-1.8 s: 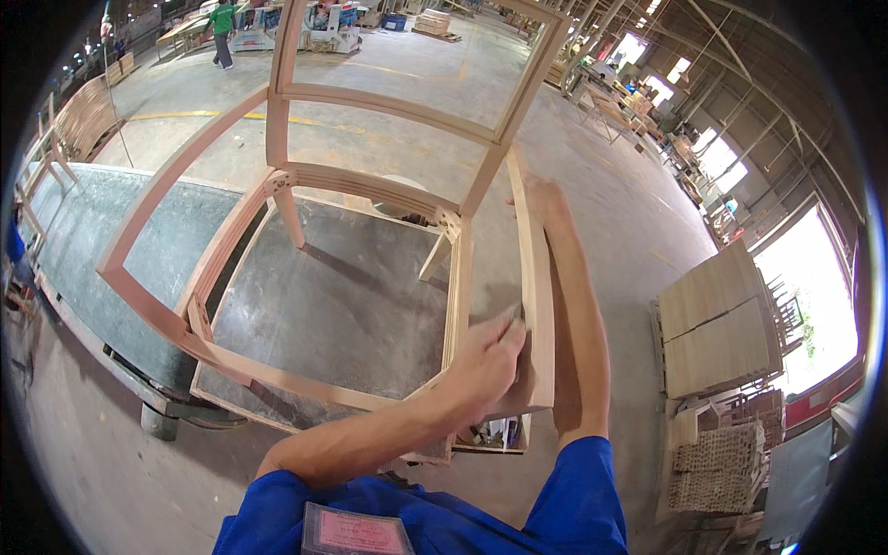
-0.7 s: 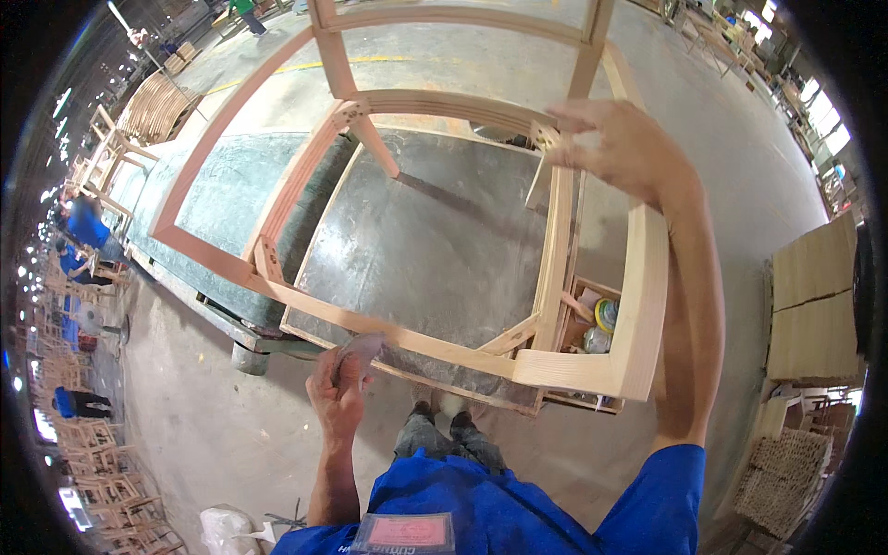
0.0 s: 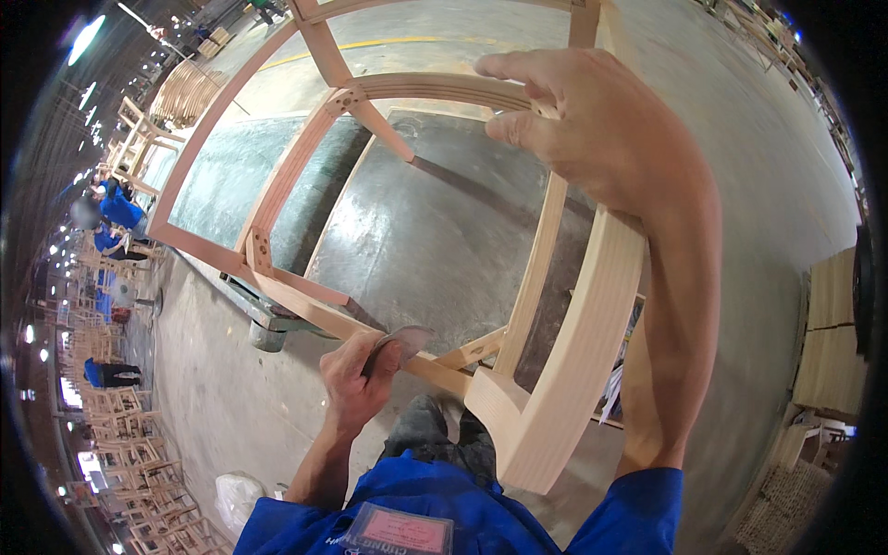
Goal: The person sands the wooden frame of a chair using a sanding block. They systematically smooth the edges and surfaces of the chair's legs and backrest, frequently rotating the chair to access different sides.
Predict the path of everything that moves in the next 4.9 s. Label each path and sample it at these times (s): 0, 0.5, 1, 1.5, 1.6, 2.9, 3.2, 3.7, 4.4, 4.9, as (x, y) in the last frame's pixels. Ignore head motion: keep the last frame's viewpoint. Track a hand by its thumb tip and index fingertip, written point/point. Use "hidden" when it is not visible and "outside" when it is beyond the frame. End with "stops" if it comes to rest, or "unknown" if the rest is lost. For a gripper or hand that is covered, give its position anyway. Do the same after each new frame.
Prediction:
wooden armchair frame: (444, 87) (413, 85) (544, 235) (423, 178) (407, 175) (392, 75) (354, 82) (299, 100) (260, 93) (267, 93)
folded gray sandpaper disc: (398, 345) (401, 345) (281, 313) (269, 305) (272, 304) (280, 239) (214, 259) (186, 210) (202, 152) (196, 191)
left hand: (396, 345)/(390, 342) (401, 341)/(388, 341) (268, 318)/(260, 318) (253, 290)/(260, 286) (255, 291)/(262, 287) (273, 243)/(273, 233) (208, 267)/(210, 255) (185, 229)/(184, 206) (190, 165)/(217, 139) (188, 195)/(217, 157)
right hand: (510, 123)/(502, 73) (545, 117)/(517, 74) (574, 119)/(556, 88) (612, 124)/(618, 112) (615, 120)/(621, 109) (393, 200)/(415, 180) (305, 259)/(332, 241) (258, 195)/(277, 176) (249, 221)/(285, 189) (253, 221)/(294, 192)

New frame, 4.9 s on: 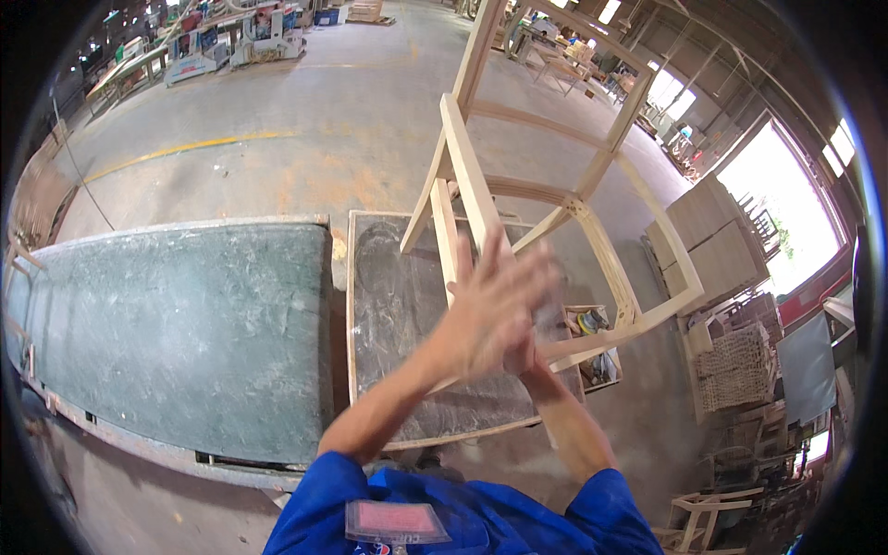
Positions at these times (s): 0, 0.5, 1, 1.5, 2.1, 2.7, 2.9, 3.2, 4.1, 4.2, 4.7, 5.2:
wooden armchair frame: (524, 189) (518, 183) (544, 189) (527, 188) (540, 189) (526, 184) (528, 184) (527, 187) (520, 204) (517, 209) (538, 211) (533, 222)
folded gray sandpaper disc: (547, 284) (489, 220) (516, 277) (472, 256) (472, 260) (479, 208) (528, 311) (530, 297) (481, 344) (504, 285) (486, 333) (511, 278)
left hand: (522, 294)/(537, 247) (490, 245)/(501, 197) (492, 290)/(511, 238) (483, 261)/(479, 261) (468, 234)/(456, 240) (471, 212)/(483, 209) (499, 316)/(525, 280) (502, 332)/(494, 276) (509, 354)/(470, 311) (522, 336)/(475, 286) (518, 342)/(456, 292) (526, 321)/(475, 291)
right hand: (499, 323)/(465, 293) (480, 324)/(450, 290) (479, 304)/(445, 289) (461, 306)/(442, 277) (461, 308)/(447, 278) (471, 303)/(446, 277) (486, 308)/(460, 286) (494, 308)/(461, 279) (479, 304)/(438, 269) (487, 309)/(441, 264) (490, 317)/(445, 276) (498, 304)/(449, 265)

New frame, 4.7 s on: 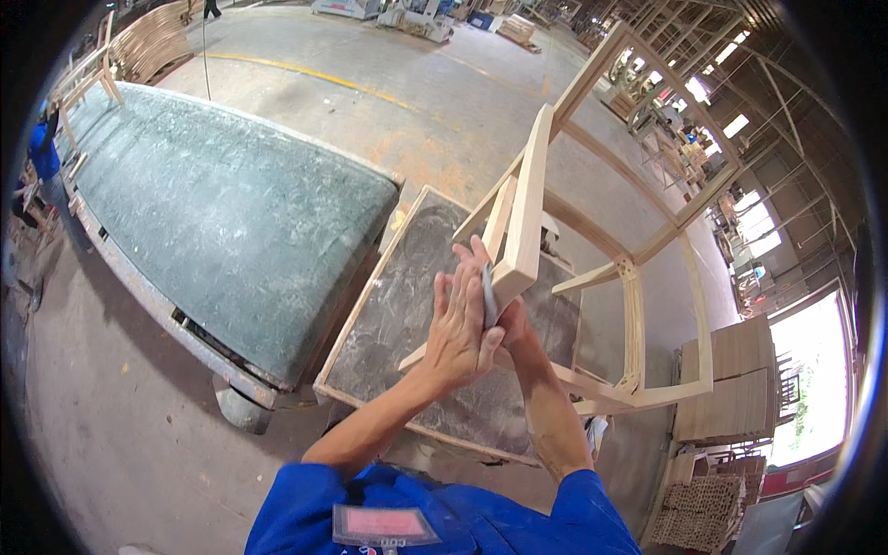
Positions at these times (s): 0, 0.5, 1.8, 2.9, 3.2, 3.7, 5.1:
wooden armchair frame: (586, 226) (582, 233) (534, 200) (564, 211) (547, 205) (577, 233) (589, 222)
folded gray sandpaper disc: (490, 297) (534, 253) (485, 282) hidden hidden (405, 294) (498, 285)
left hand: (515, 319)/(481, 248) (532, 307)/(497, 245) (488, 304)/(486, 259) (497, 315)/(506, 280) (468, 314)/(473, 304) (411, 299)/(411, 290) (499, 257)/(417, 197)
right hand: (501, 296)/(479, 243) (514, 283)/(487, 234) (523, 283)/(503, 265) (495, 270)/(486, 266) (486, 258)/(477, 254) (487, 302)/(475, 290) (477, 366)/(486, 323)

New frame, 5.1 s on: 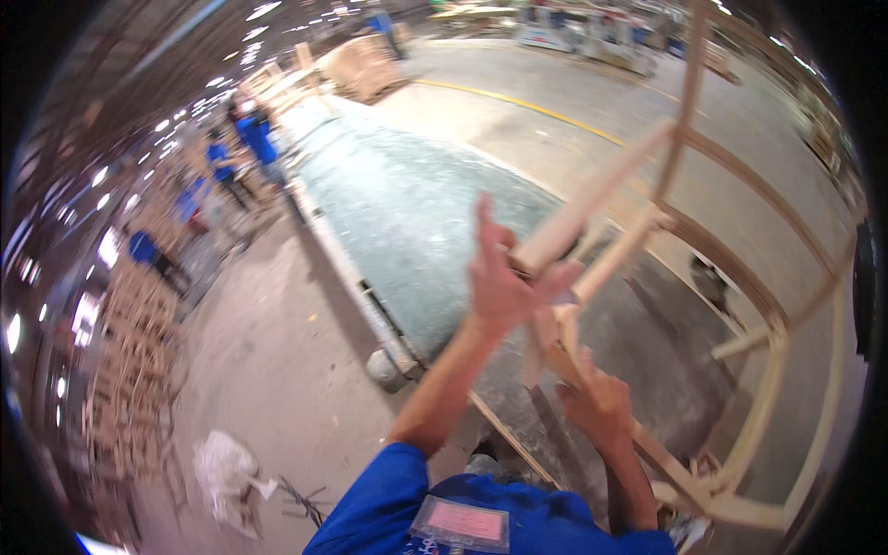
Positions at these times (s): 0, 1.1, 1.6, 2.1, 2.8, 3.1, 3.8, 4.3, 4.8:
wooden armchair frame: (721, 261) (720, 263) (725, 263) (733, 269) (739, 280) (729, 269) (726, 267) (721, 266) (714, 265)
folded gray sandpaper disc: (561, 296) (562, 304) (558, 304) (507, 165) (591, 308) (544, 273) (536, 283) (566, 295) (565, 290)
left hand: (573, 271)/(482, 203) (581, 271)/(481, 208) (578, 267)/(474, 204) (512, 133)/(386, 96) (478, 285)/(487, 264) (482, 266)/(516, 247) (485, 277)/(523, 263) (502, 271)/(532, 254) (513, 268)/(535, 253)
right hand: (562, 391)/(588, 352) (568, 388)/(593, 347) (562, 390)/(591, 350) (556, 390)/(586, 348) (597, 310)/(585, 295) (537, 284)/(545, 254) (531, 307)/(544, 270) (558, 303)/(560, 274) (560, 291)/(560, 265)

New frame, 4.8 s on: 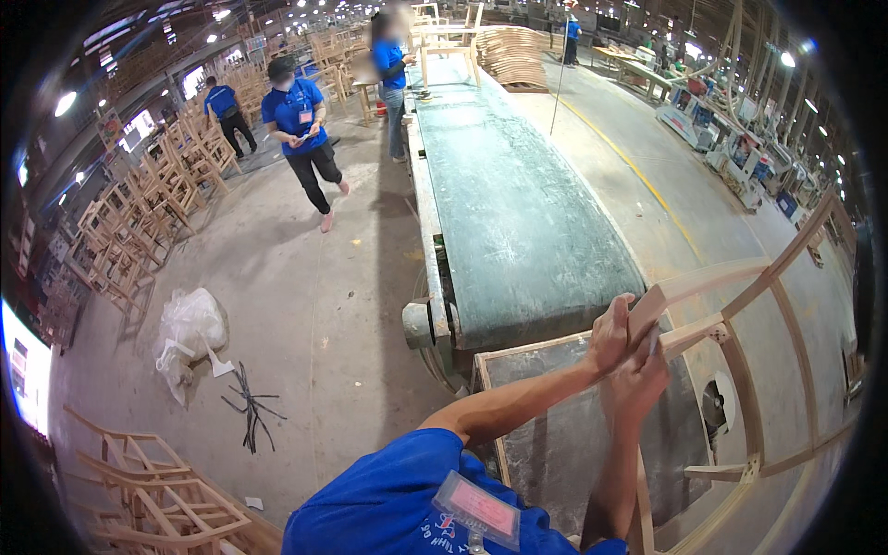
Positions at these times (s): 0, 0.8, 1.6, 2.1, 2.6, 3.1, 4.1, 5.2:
wooden armchair frame: (745, 388) (736, 385) (754, 387) (754, 407) (759, 416) (759, 421) (769, 328) (727, 328)
folded gray sandpaper disc: (652, 340) (657, 340) (668, 345) (674, 323) (678, 299) (708, 296) (700, 304) (634, 297)
left hand: (624, 300)/(635, 300) (627, 297)/(638, 306) (607, 293)/(625, 304) (610, 294)/(617, 298) (635, 342)/(633, 302) (630, 348)/(634, 309) (705, 289)/(704, 288) (625, 290)/(639, 288)
right hand: (650, 338)/(658, 320) (647, 340)/(662, 320) (694, 356)/(679, 337) (672, 281)/(650, 289) (695, 291)/(680, 291) (724, 302)/(719, 292) (707, 352)/(688, 342) (702, 250)/(707, 257)

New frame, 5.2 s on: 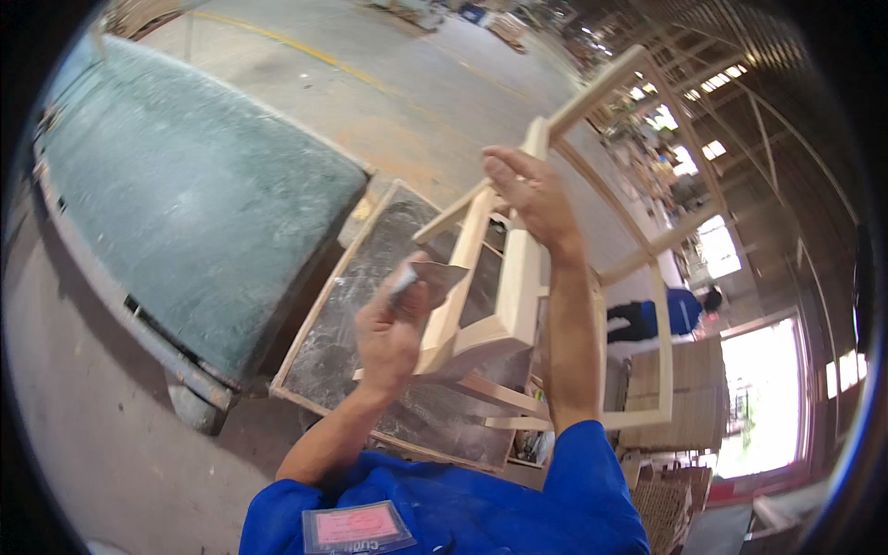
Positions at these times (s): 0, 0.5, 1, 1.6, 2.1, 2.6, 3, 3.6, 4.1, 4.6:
wooden armchair frame: (555, 243) (593, 243) (594, 237) (573, 228) (600, 222) (606, 240) (609, 237) (578, 230) (536, 218) (514, 214)
folded gray sandpaper disc: (430, 283) (460, 278) (449, 299) (481, 305) (495, 276) (491, 266) (491, 263) (464, 295) (459, 269) hidden
left hand: (418, 288)/(422, 259) (465, 306)/(462, 242) (478, 311)/(478, 273) (480, 327)/(509, 302) (472, 306)/(514, 269) (449, 251)/(493, 247) (472, 229)/(503, 216) (470, 315)/(492, 286) (439, 263)/(495, 260) (539, 265)/(537, 265)
right hand: (489, 162)/(486, 158) (482, 164)/(482, 163) (478, 162)/(476, 164) (489, 176)/(489, 175) (470, 167)/(459, 166) (493, 165)/(484, 158) (511, 164)/(503, 136) (520, 179)/(517, 154) (524, 173)/(516, 151) (540, 177)/(536, 148)

